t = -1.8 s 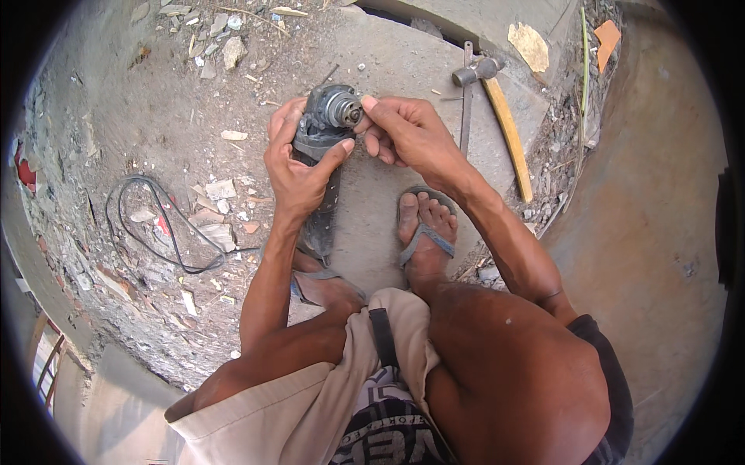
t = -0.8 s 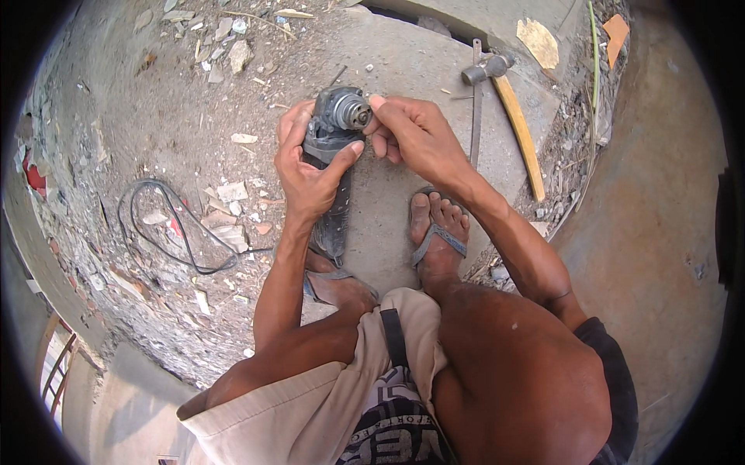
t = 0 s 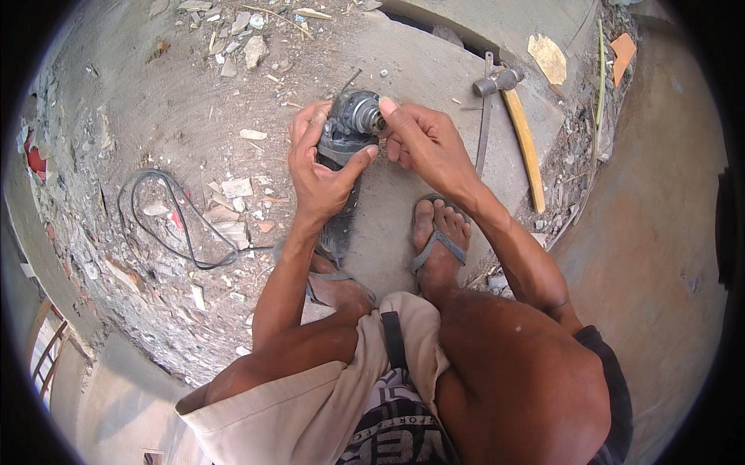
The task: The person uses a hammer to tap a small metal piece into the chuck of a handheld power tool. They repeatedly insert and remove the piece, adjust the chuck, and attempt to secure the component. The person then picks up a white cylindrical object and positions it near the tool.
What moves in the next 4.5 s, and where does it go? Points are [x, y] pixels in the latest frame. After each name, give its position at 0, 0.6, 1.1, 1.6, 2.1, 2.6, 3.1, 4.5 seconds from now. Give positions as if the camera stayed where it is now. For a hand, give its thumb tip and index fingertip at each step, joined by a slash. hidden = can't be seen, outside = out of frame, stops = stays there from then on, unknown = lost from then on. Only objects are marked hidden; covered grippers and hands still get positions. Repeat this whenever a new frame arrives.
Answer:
dark grey angle grinder with cord: [342, 163] [354, 171] [347, 173] [339, 170] [299, 195] [298, 189] [303, 184] [315, 180]
rusty metal pin: hidden hidden hidden [447, 144] [447, 144] [460, 134] hidden hidden
left hand: [373, 152]/[339, 108] [280, 162]/[212, 164] [261, 189]/[247, 194] [361, 196]/[314, 169] [330, 213]/[296, 182] [327, 191]/[292, 168] [334, 184]/[296, 166] [340, 184]/[304, 170]
right hand: [385, 106]/[389, 145] [401, 107]/[419, 140] [387, 113]/[408, 146] [450, 117]/[452, 118] [468, 131]/[469, 118] [456, 117]/[455, 121] [364, 95]/[356, 83] [478, 144]/[497, 144]

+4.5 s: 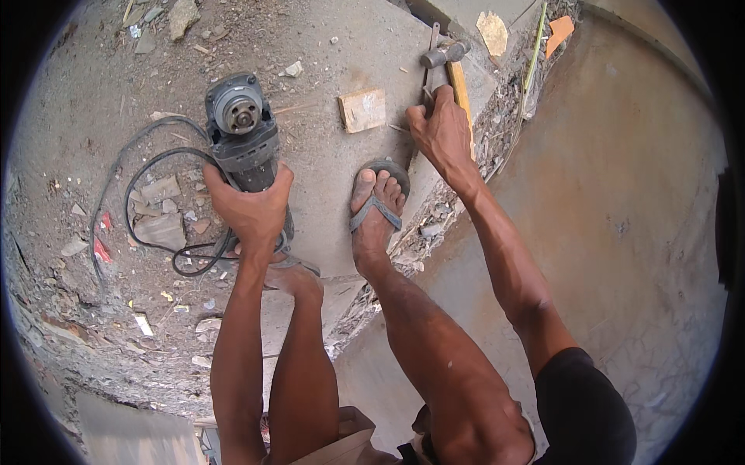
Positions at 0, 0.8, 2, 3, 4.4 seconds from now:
dark grey angle grinder with cord: [250, 163] [218, 232] hidden hidden hidden
thin metal hacksaw blade: [427, 87] [452, 106] hidden hidden hidden
left hand: [279, 163]/[236, 153] [243, 227]/[217, 206] unknown
right hand: [415, 109]/[433, 108] [448, 125]/[460, 119] unknown

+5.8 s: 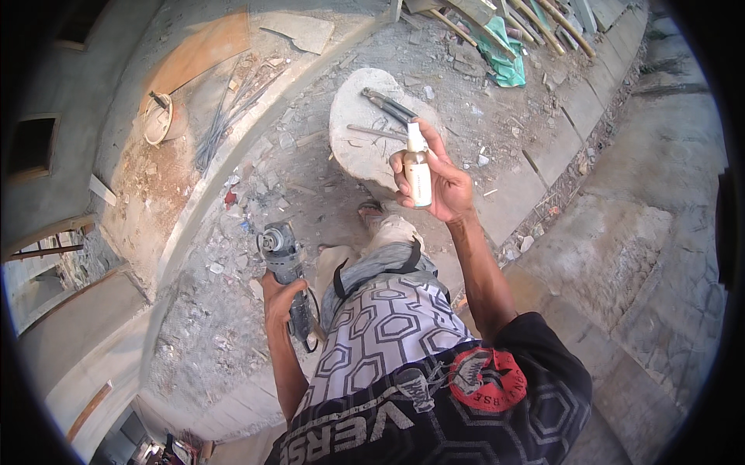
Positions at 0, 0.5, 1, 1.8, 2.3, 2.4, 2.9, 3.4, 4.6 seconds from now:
dark grey angle grinder with cord: [290, 279] [317, 235] [338, 221] [346, 217] [350, 215] stops
small white spray bottle: [418, 169] [380, 212] [381, 201] [388, 200] [392, 198] [392, 198] [392, 198] [403, 209] [392, 199]
left hand: [305, 282]/[296, 265] [328, 247]/[314, 227] [351, 246]/[312, 222] [354, 243]/[319, 222] [357, 244]/[325, 222] [358, 244]/[324, 221] stops
right hand: [429, 156]/[412, 118] [370, 222]/[361, 184] [374, 212]/[367, 179] [379, 210]/[374, 179] [385, 207]/[378, 178] [384, 206]/[377, 177] [381, 203]/[376, 172] [393, 192]/[380, 164] [382, 203]/[377, 175]

